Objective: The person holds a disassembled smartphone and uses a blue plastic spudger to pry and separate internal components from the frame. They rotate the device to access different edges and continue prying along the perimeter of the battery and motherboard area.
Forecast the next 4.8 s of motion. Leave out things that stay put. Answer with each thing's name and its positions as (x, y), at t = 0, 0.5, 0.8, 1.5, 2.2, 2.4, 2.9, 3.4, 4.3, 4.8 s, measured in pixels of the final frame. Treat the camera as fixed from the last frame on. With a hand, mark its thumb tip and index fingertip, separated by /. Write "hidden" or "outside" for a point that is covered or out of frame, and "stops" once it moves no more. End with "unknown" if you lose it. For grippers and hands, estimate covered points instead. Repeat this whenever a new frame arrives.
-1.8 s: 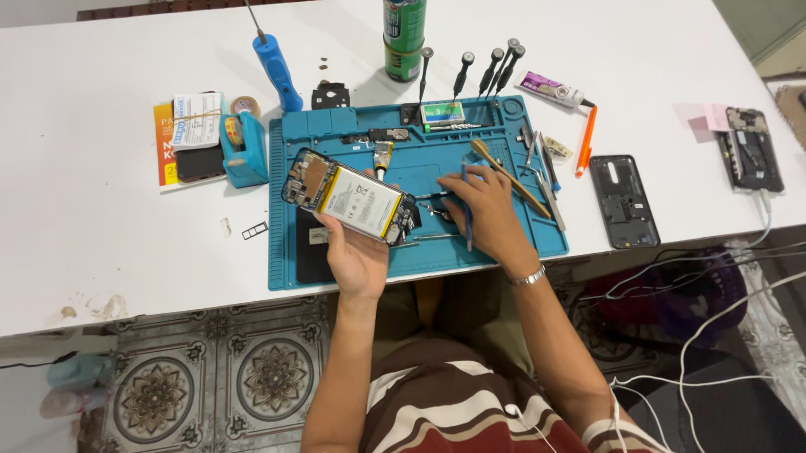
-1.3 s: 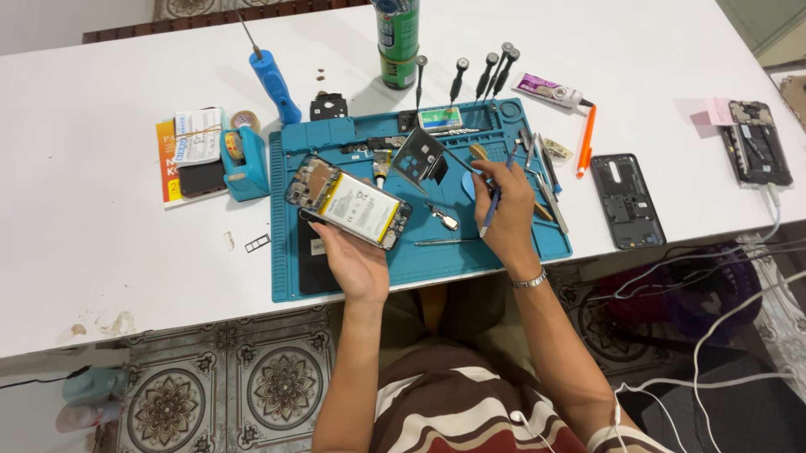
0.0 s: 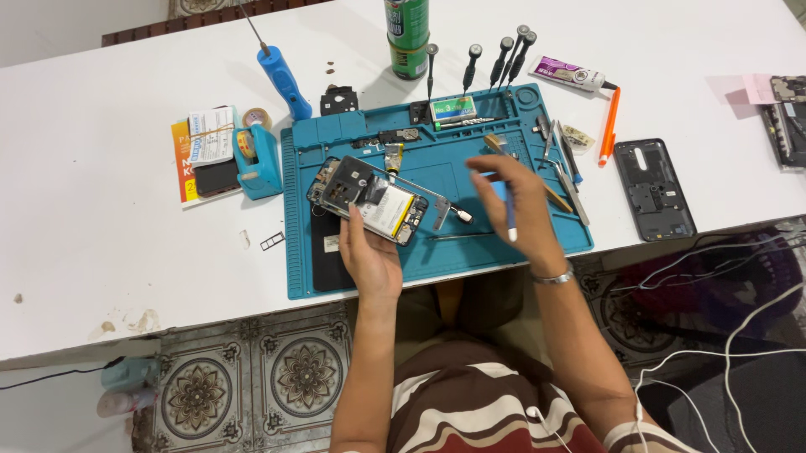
blue spudger: (510, 208) (488, 220) (519, 232) (494, 234) (462, 238) (452, 236) (442, 247) stops
small sensor on black flex cable: (461, 214) (456, 212) (472, 193) (441, 223) hidden hidden hidden hidden hidden hidden
right hand: (471, 181)/(470, 165) (463, 221)/(467, 209) (490, 201)/(491, 201) (457, 229)/(452, 206) (436, 238)/(436, 216) (428, 241)/(430, 214) (416, 252)/(415, 220) stops

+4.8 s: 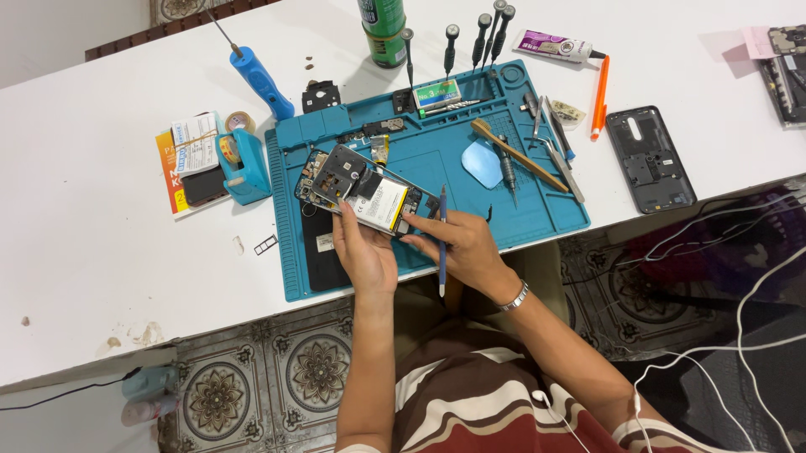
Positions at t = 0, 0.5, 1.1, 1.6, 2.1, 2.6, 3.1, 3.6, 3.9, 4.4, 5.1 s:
opened smartphone with exposed battery: (359, 194) (356, 195) (359, 196) (364, 195) (368, 196) (372, 196) (372, 195) (374, 200) (379, 209) (398, 206) (422, 198)
blue spudger: (442, 240) (437, 246) (471, 213) (470, 219) (466, 217) (467, 216) (462, 215) (460, 219) (465, 209) (484, 213) (512, 191)
black phone midframe with camera cover: (374, 189) (370, 191) (371, 190) (373, 193) (371, 196) (374, 196) (373, 194) (375, 200) (379, 209) (398, 206) (422, 198)
left hand: (340, 208)/(352, 188) (337, 210)/(349, 191) (358, 211)/(348, 187) (412, 219)/(347, 184) (417, 221)/(362, 188) (421, 225)/(373, 190) (414, 224)/(365, 187) (365, 210)/(363, 191) (336, 218)/(361, 199) (344, 219)/(382, 199) (353, 208)/(386, 193)
right hand: (409, 245)/(407, 213) (404, 251)/(401, 220) (437, 198)/(443, 174) (434, 193)/(426, 194) (431, 196)/(428, 193) (432, 194)/(430, 195) (430, 189)/(429, 189) (427, 190)/(427, 186) (428, 187)/(432, 186) (458, 177)/(455, 206) (484, 153)/(473, 185)

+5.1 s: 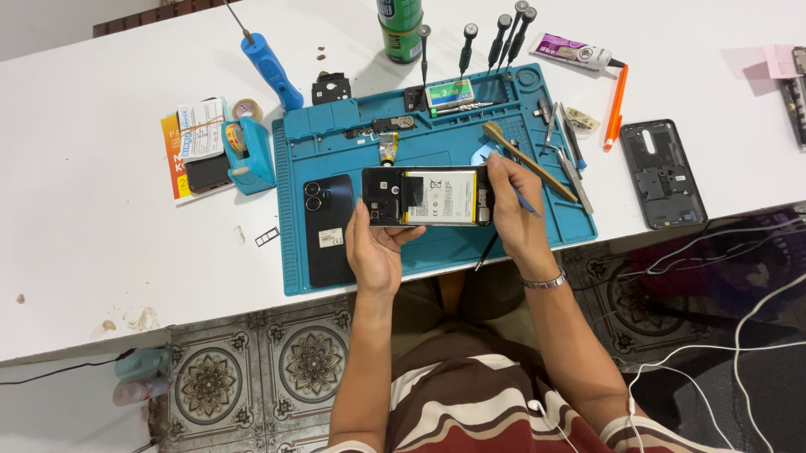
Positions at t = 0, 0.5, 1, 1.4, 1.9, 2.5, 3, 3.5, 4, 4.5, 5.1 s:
opened smartphone with exposed battery: (427, 198) (425, 199) (420, 197) (402, 184) (405, 185) (411, 185) (407, 189) (428, 196) (434, 197) (444, 196) (388, 176)
blue spudger: (519, 196) (514, 190) (516, 195) (498, 207) (498, 201) (506, 207) (504, 209) (518, 204) (521, 201) (519, 196) (473, 213)
black phone midframe with camera cover: (427, 198) (425, 199) (420, 197) (402, 184) (405, 185) (411, 185) (407, 189) (428, 196) (434, 197) (444, 196) (388, 176)
left hand: (357, 203)/(391, 191) (350, 206)/(388, 188) (349, 202)/(387, 189) (334, 206)/(371, 189) (338, 205)/(374, 188) (344, 204)/(376, 186) (342, 205)/(372, 184) (356, 199)/(387, 180) (365, 197)/(402, 191) (398, 206)/(418, 185) (389, 214)/(375, 185)
right hand: (493, 157)/(479, 188) (484, 157)/(470, 181) (489, 159)/(469, 189) (456, 191)/(454, 159) (461, 187)/(459, 159) (475, 174)/(469, 149) (470, 175)/(464, 157) (485, 171)/(478, 158) (490, 167)/(481, 150) (495, 166)/(487, 146) (433, 218)/(445, 223)

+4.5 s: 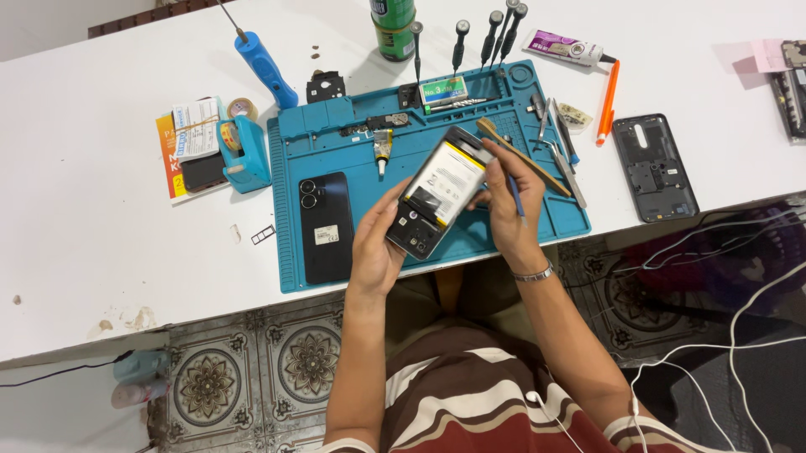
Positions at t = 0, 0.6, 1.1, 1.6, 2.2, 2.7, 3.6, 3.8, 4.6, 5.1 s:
opened smartphone with exposed battery: (440, 193) (383, 173) (424, 183) (405, 177) (406, 177) (405, 176) (407, 173) (405, 176) (409, 176) (413, 177)
blue spudger: (514, 191) (468, 209) (516, 197) (485, 194) (480, 197) (477, 195) (475, 192) (473, 196) (481, 200) (484, 200)
black phone midframe with camera cover: (440, 193) (383, 173) (424, 183) (405, 177) (406, 177) (405, 176) (407, 173) (405, 176) (409, 176) (413, 177)
left hand: (394, 204)/(413, 182) (385, 211)/(371, 182) (351, 197)/(393, 188) (337, 204)/(371, 191) (345, 202)/(376, 191) (396, 200)/(370, 180) (406, 206)/(370, 180) (408, 208)/(372, 184) (387, 207)/(376, 187) (393, 205)/(383, 185)
right hand: (489, 162)/(482, 143) (429, 215)/(441, 220) (490, 159)/(481, 179) (449, 191)/(450, 163) (451, 188)/(449, 157) (448, 186)/(448, 156) (437, 203)/(452, 149) (436, 204)/(448, 151) (440, 202)/(456, 148) (445, 199)/(455, 152)

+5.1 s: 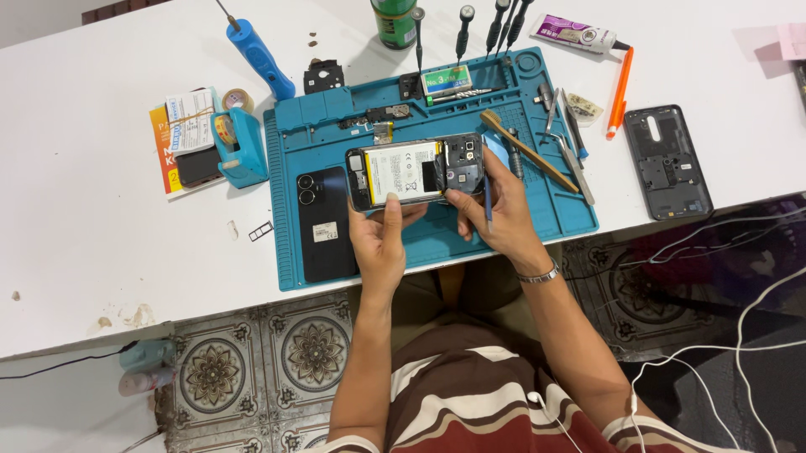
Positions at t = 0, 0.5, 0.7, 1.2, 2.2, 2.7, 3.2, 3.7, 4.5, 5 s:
opened smartphone with exposed battery: (414, 171) (392, 174) (394, 174) (399, 173) (416, 176) (406, 180) (387, 182) (399, 195) (399, 203) (384, 205)
blue spudger: (487, 195) (495, 200) (494, 201) (499, 208) (504, 217) (504, 218) (478, 237) (534, 177) (501, 149) (501, 149)
black phone midframe with camera cover: (414, 171) (394, 174) (397, 174) (401, 173) (416, 176) (406, 180) (387, 182) (399, 195) (399, 203) (384, 205)
left hand: (393, 200)/(383, 179) (380, 199)/(372, 180) (381, 198)/(378, 181) (380, 202)/(382, 185) (362, 206)/(380, 189) (399, 204)/(389, 183) (407, 210)/(392, 184) (377, 193)/(383, 168) (413, 202)/(399, 172) (411, 214)/(383, 178)
right hand: (447, 194)/(458, 144) (464, 175)/(449, 197) (464, 177)/(457, 201) (464, 181)/(460, 204) (472, 183)/(457, 206) (463, 188)/(446, 214) (437, 232)/(433, 223) (512, 158)/(526, 136) (516, 192)/(527, 192) (451, 250)/(455, 235)

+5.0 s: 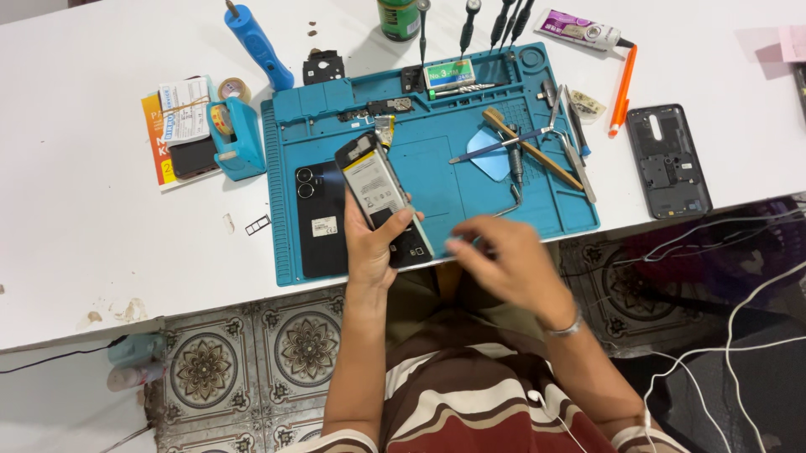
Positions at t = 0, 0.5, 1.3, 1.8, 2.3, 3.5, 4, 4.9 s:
opened smartphone with exposed battery: (383, 200) (378, 198) (388, 194) (391, 192) (396, 197) (405, 199) (418, 208) (418, 210)
black phone midframe with camera cover: (383, 200) (378, 198) (388, 194) (391, 192) (396, 197) (405, 199) (418, 208) (418, 210)
thin L-shaped frame edge strip: (496, 214) (496, 214) (481, 222) (490, 227) (486, 225) (478, 189) (482, 173) (469, 179)
left hand: (411, 209)/(382, 172) (408, 203)/(379, 171) (384, 188)/(378, 164) (387, 188)/(378, 161) (386, 188)/(388, 165) (395, 191)/(403, 172) (423, 199)/(420, 172) (434, 214)/(425, 177)
right hand: (451, 246)/(455, 231) (426, 237)/(432, 254) (498, 200)/(522, 214) (511, 196)/(530, 213) (512, 187)/(523, 203) (477, 186)/(492, 195) (484, 168)/(485, 147) (466, 173)/(465, 172)

